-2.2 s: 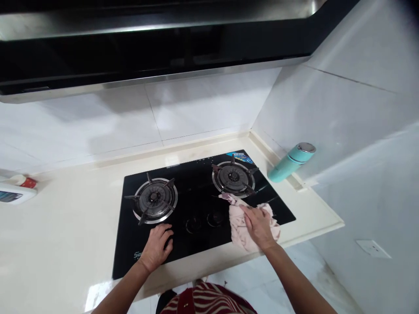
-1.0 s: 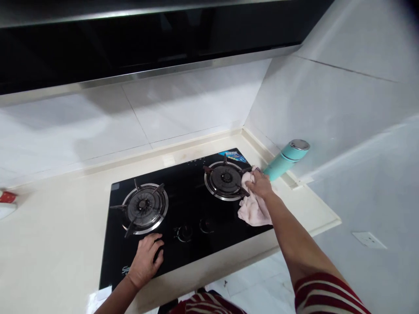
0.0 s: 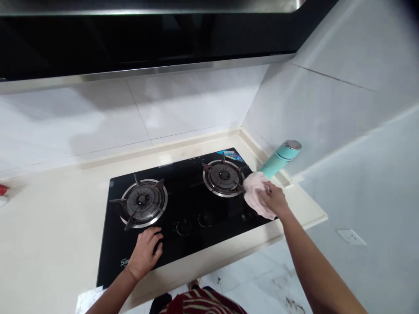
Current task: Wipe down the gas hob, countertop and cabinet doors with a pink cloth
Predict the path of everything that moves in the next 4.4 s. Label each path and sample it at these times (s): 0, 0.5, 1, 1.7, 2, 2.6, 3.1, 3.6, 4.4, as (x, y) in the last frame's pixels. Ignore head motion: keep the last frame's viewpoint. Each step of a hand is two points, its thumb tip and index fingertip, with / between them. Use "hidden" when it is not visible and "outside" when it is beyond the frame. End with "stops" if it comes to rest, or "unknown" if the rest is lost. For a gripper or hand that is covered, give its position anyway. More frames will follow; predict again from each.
pink cloth: (259, 194) (255, 188) (226, 227) (272, 194) (292, 200) (303, 221) (206, 265) (200, 312) (283, 218)
left hand: (159, 243)/(163, 238) (160, 242)/(163, 238) (160, 242)/(163, 237) (160, 241)/(163, 236) (160, 241)/(162, 236) (161, 240)/(163, 236) (162, 245)/(166, 236) (160, 252)/(164, 241) (215, 254)/(217, 245)
right hand: (261, 187)/(270, 182) (248, 185)/(252, 178) (222, 240)/(220, 226) (263, 197)/(273, 190) (282, 195)/(294, 193) (290, 217)/(313, 222) (191, 269)/(210, 256) (202, 305)/(213, 286) (277, 217)/(281, 205)

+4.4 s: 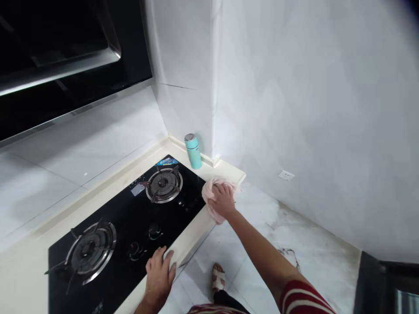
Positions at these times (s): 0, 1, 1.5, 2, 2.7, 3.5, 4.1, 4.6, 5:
pink cloth: (216, 197) (228, 196) (188, 252) outside (138, 303) outside outside outside outside
left hand: (172, 262)/(173, 252) (172, 262)/(172, 252) (164, 283)/(167, 266) outside outside outside outside outside outside
right hand: (211, 200)/(212, 188) (224, 194)/(238, 195) (182, 252)/(195, 247) outside outside/(176, 303) (140, 313)/(149, 300) outside outside outside

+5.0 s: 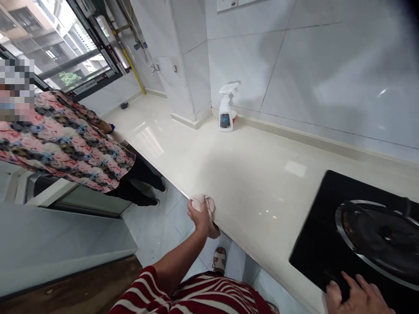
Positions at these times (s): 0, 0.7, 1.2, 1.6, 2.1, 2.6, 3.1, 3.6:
pink cloth: (205, 209) (176, 186) (206, 227) (193, 195) (235, 184) (273, 233) (277, 246) (308, 282)
left hand: (201, 204)/(189, 199) (173, 177)/(168, 179) (204, 215)/(194, 210) (205, 200)/(198, 189) (264, 192)/(258, 183) (291, 264)/(309, 245) (285, 262)/(283, 247) (311, 307)/(306, 281)

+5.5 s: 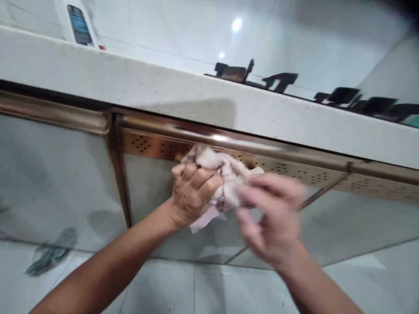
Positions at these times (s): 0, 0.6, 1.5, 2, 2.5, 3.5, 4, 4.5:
pink cloth: (216, 181) (247, 208) (192, 162) (203, 176) (210, 186) (355, 196) outside outside
left hand: (224, 189)/(224, 178) (238, 212)/(230, 194) (184, 193)/(175, 172) (210, 207)/(213, 190) (240, 204)/(259, 184) (293, 183)/(339, 166) (329, 192)/(383, 180) (382, 199)/outside
right hand: (242, 209)/(243, 189) (234, 222)/(265, 197) (192, 169)/(175, 151) unknown

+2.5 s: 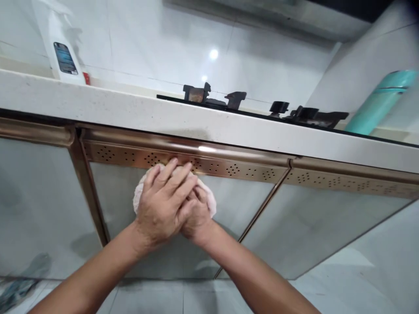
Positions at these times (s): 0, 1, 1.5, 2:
pink cloth: (175, 192) (303, 190) (361, 189) (411, 185)
left hand: (193, 204)/(203, 183) (250, 183)/(276, 164) (284, 188)/(317, 173) (324, 190)/(347, 175)

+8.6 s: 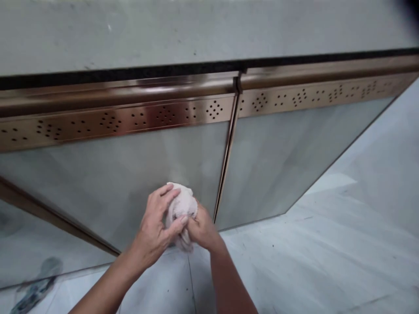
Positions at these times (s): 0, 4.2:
left hand: (182, 215)/(179, 190) (142, 196)/(125, 173)

